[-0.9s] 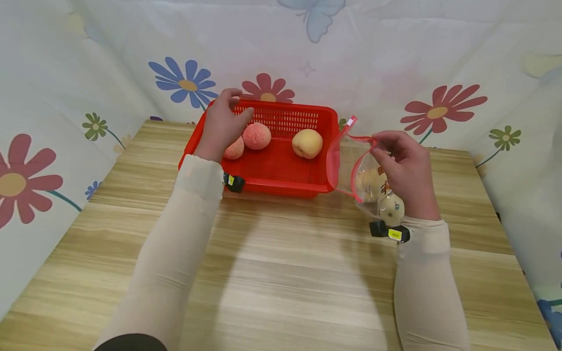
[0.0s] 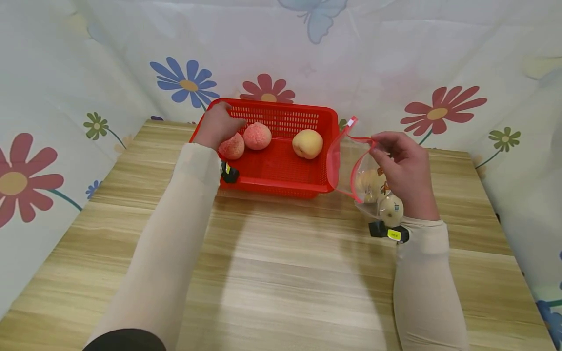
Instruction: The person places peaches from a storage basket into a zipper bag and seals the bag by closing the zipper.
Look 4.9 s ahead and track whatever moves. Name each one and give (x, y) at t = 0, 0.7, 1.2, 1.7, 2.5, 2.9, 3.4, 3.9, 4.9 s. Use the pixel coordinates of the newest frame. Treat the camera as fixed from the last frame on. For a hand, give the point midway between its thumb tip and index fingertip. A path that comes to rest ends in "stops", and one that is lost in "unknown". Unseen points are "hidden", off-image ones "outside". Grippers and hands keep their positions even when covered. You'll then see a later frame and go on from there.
pink peach: (232, 146) (232, 146) (235, 146) (234, 146) (236, 141) (237, 137) (243, 128) (253, 123) (276, 137)
left hand: (235, 118) (238, 131) (237, 135) (240, 146) unknown

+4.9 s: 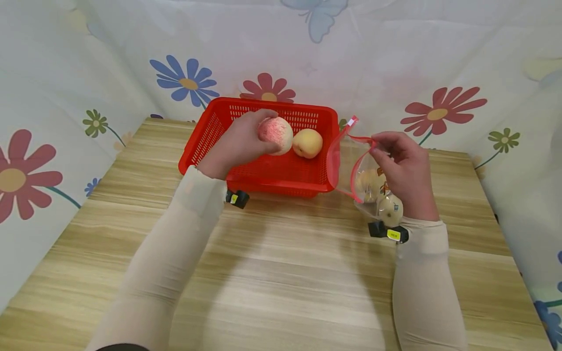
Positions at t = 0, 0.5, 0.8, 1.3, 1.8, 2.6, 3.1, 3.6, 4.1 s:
pink peach: (276, 136) (297, 146) (308, 149) (325, 155) (334, 160) (353, 177) stops
left hand: (274, 135) (294, 145) (303, 150) (320, 155) (329, 160) (325, 158) (323, 148) (341, 135) (341, 137)

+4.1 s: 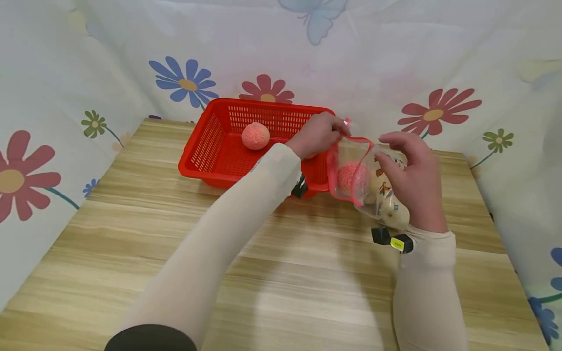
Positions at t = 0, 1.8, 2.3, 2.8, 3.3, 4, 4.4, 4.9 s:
pink peach: (352, 177) (435, 188) (414, 210) (398, 215) (389, 217) (405, 201) (393, 196) (378, 198)
clear zipper bag with red seal: (369, 178) (435, 158) (415, 176) (401, 178) (390, 182) (404, 170) (389, 169) (379, 171)
left hand: (339, 137) (379, 103) (378, 109) (377, 117) (358, 135) (358, 134) (344, 131) (335, 134)

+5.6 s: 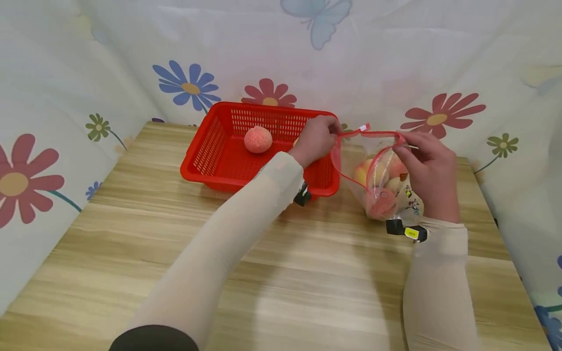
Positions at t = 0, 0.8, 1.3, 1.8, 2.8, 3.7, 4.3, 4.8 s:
left hand: (333, 138) (325, 135) (314, 123) (291, 116) (268, 124) (263, 134) stops

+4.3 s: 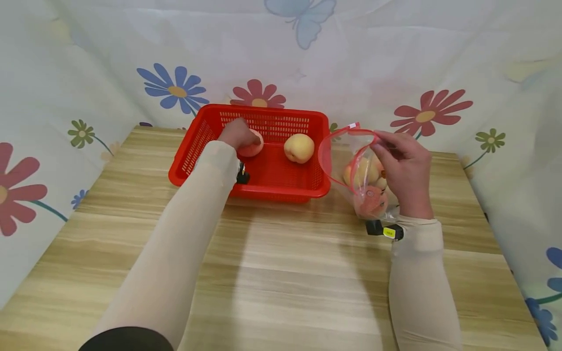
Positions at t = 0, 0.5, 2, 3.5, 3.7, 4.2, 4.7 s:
pink peach: (250, 143) (253, 140) (279, 136) (307, 145) (313, 142) (327, 144) (333, 148)
left hand: (255, 139) (257, 135) (277, 131) (303, 140) (308, 138) (320, 141) (327, 145)

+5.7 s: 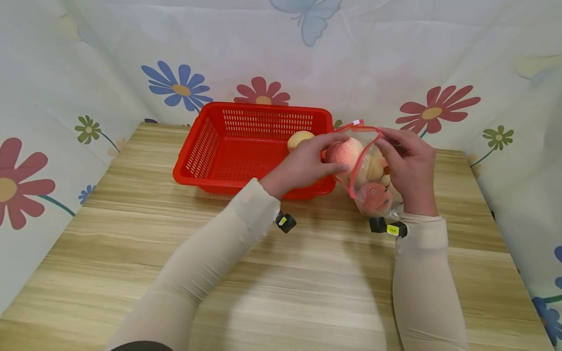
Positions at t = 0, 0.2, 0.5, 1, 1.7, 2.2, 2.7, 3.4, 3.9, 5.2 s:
pink peach: (346, 156) (348, 161) (353, 172) (351, 179) stops
left hand: (341, 153) (345, 159) (348, 168) (345, 166) (329, 150) (321, 136) (311, 124) (305, 126) (303, 129) (304, 144)

